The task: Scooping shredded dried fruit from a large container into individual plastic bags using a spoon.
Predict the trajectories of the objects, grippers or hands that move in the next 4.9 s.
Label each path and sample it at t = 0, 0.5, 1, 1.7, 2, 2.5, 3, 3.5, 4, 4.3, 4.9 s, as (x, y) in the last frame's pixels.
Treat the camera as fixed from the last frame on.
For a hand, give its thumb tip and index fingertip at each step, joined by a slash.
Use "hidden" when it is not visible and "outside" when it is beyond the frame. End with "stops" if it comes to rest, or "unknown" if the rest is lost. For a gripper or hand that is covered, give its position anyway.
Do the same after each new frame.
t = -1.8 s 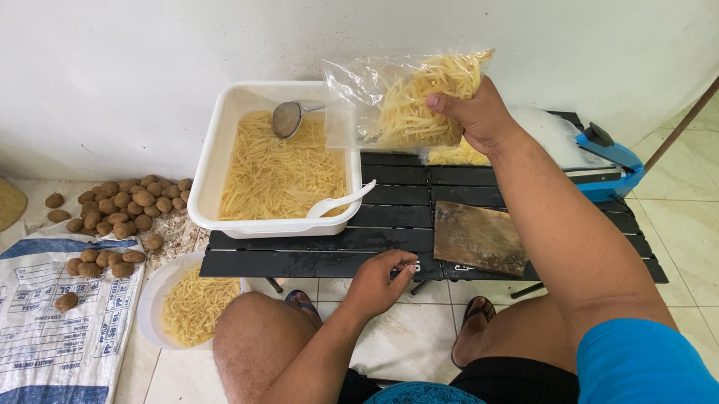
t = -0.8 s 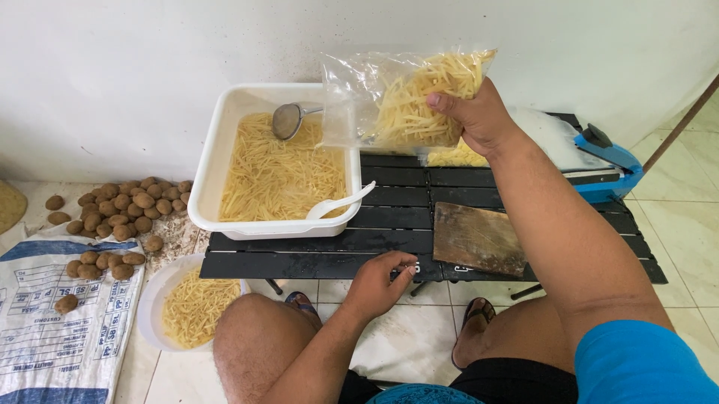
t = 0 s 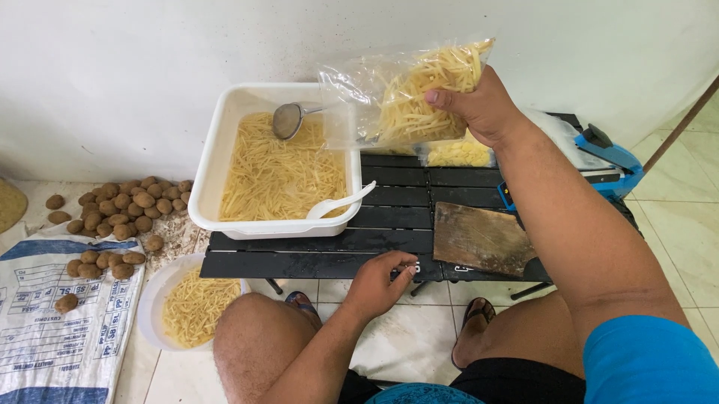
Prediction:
open clear plastic bag of yellow shreds: (409, 95) (407, 90) (408, 100) (405, 94) (405, 89) (404, 74) (412, 74) (405, 83) (400, 84) (400, 81) (444, 130)
right hand: (432, 99)/(432, 78) (433, 94)/(433, 67) (434, 102)/(432, 81) (430, 99)/(429, 73) (431, 93)/(429, 66) (427, 81)/(426, 51) (440, 80)/(440, 54) (429, 88)/(429, 60) (424, 89)/(425, 60) (423, 87)/(424, 57) (478, 142)/(454, 131)

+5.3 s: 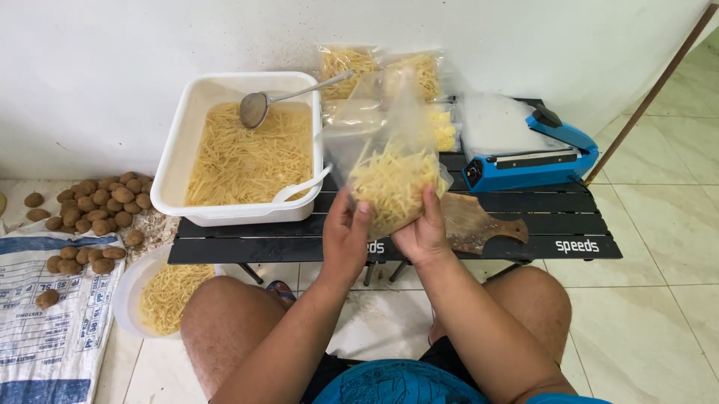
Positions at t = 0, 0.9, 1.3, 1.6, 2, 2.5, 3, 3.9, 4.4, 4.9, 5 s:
open clear plastic bag of yellow shreds: (389, 160) (344, 209) (344, 200) (345, 199) (349, 202) (351, 207) (353, 209) stops
left hand: (365, 202)/(366, 178) (317, 228)/(322, 218) (300, 216)/(311, 214) (302, 214)/(311, 211) (301, 214)/(310, 213) (307, 222)/(308, 218) (309, 226)/(310, 224) (319, 221)/(319, 210) (312, 216)/(314, 207) (308, 212)/(314, 206) (304, 214)/(310, 210)
right hand: (433, 185)/(404, 164) (377, 201)/(375, 180) (379, 189)/(377, 190) (380, 195)/(380, 196) (386, 194)/(387, 196) (392, 192)/(395, 196) (393, 195)/(396, 198) (394, 193)/(391, 194) (394, 189)/(389, 190) (395, 187)/(395, 199) (392, 186)/(393, 199)

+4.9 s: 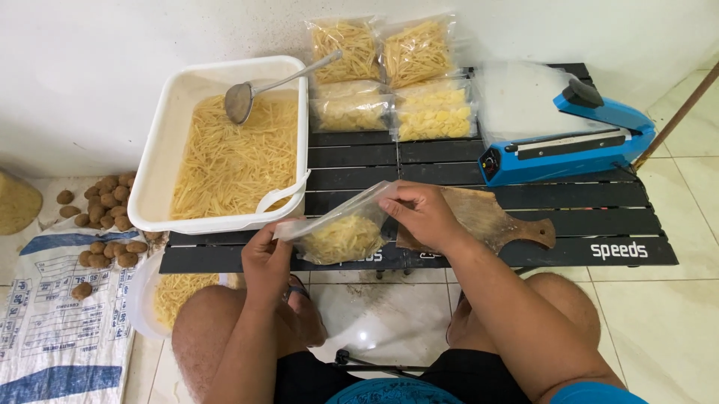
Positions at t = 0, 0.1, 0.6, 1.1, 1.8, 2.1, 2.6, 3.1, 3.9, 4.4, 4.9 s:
open clear plastic bag of yellow shreds: (340, 230) (340, 226) (338, 232) (318, 232) (309, 227) (305, 228) (289, 231) (279, 239) (286, 236) stops
left hand: (288, 230)/(296, 221) (287, 230)/(294, 224) (299, 235)/(303, 232) (245, 226)/(249, 224) (236, 220)/(238, 223) (238, 221)/(239, 220) (212, 213)/(219, 215) (196, 226)/(205, 225) (238, 229)/(229, 216) (235, 226)/(225, 213) (240, 227)/(228, 218)
right hand: (380, 201)/(381, 214) (377, 200)/(379, 214) (370, 204)/(369, 214) (352, 194)/(349, 195) (350, 189)/(347, 192) (337, 198)/(337, 192) (326, 190)/(322, 191) (315, 197)/(314, 200) (338, 188)/(335, 187) (444, 135)/(442, 111) (443, 134)/(444, 111)

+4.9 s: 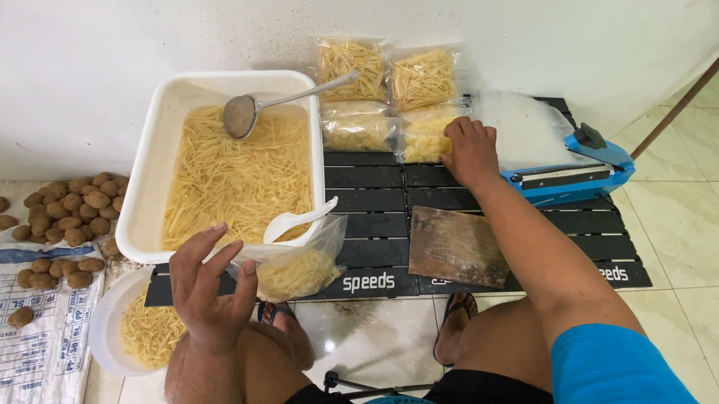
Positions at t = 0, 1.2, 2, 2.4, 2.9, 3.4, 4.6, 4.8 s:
open clear plastic bag of yellow shreds: (294, 261) (294, 261) (280, 270) (277, 271) (293, 263) stops
white plastic spoon: (300, 220) (300, 220) (300, 220) (300, 220) (300, 220) (279, 218) (241, 198) (232, 193)
left hand: (253, 256)/(241, 247) (270, 275)/(270, 270) (257, 225)/(247, 231) (228, 224)/(229, 208) (228, 284)/(231, 263) (227, 278)/(232, 270) (217, 277)/(226, 270) (216, 280)/(225, 272)
right hand: (446, 157)/(449, 135) (386, 204)/(377, 191) (291, 300)/(301, 295) (297, 301)/(287, 287) (320, 188)/(315, 181) (311, 219)/(308, 201) (250, 187)/(260, 191) (249, 180)/(259, 185)

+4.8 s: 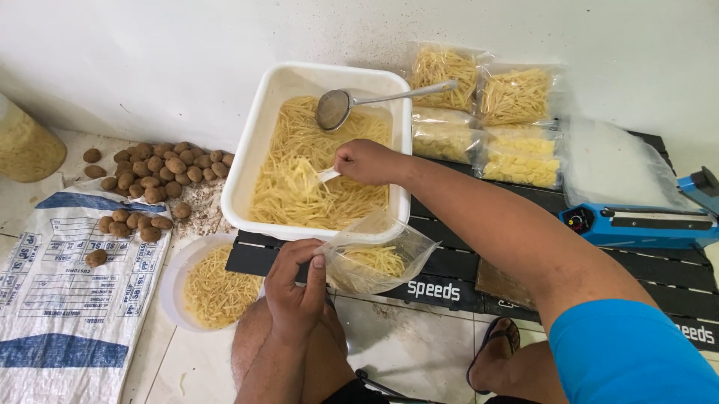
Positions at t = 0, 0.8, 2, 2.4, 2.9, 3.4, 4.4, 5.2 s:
white plastic spoon: (321, 177) (353, 183) (350, 201) (362, 213) (366, 218) (362, 200) (400, 246) (408, 168)
right hand: (340, 168)/(345, 175) (365, 171)/(371, 175) (374, 182)/(384, 187) (392, 197)/(396, 206) (392, 206)/(392, 208) (399, 189)/(401, 203) (429, 232)/(442, 229) (451, 163)/(448, 168)

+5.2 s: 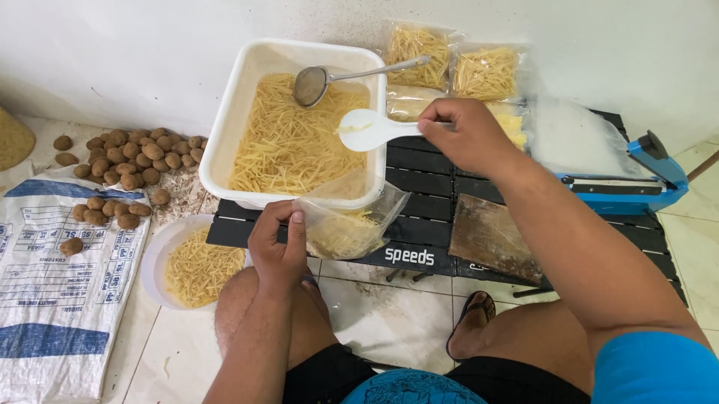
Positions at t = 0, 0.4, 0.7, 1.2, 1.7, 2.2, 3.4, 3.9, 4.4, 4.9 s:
white plastic spoon: (382, 130) (355, 138) (312, 166) (305, 149) (312, 157) (296, 156) (362, 159) (352, 184) (354, 182) (356, 179)
right hand: (423, 126)/(421, 131) (366, 126)/(365, 128) (321, 156)/(324, 161) (324, 137)/(327, 147) (331, 139)/(333, 147) (323, 141)/(323, 150) (394, 149)/(393, 152) (378, 166)/(374, 172) (378, 169)/(379, 175) (384, 165)/(380, 172)

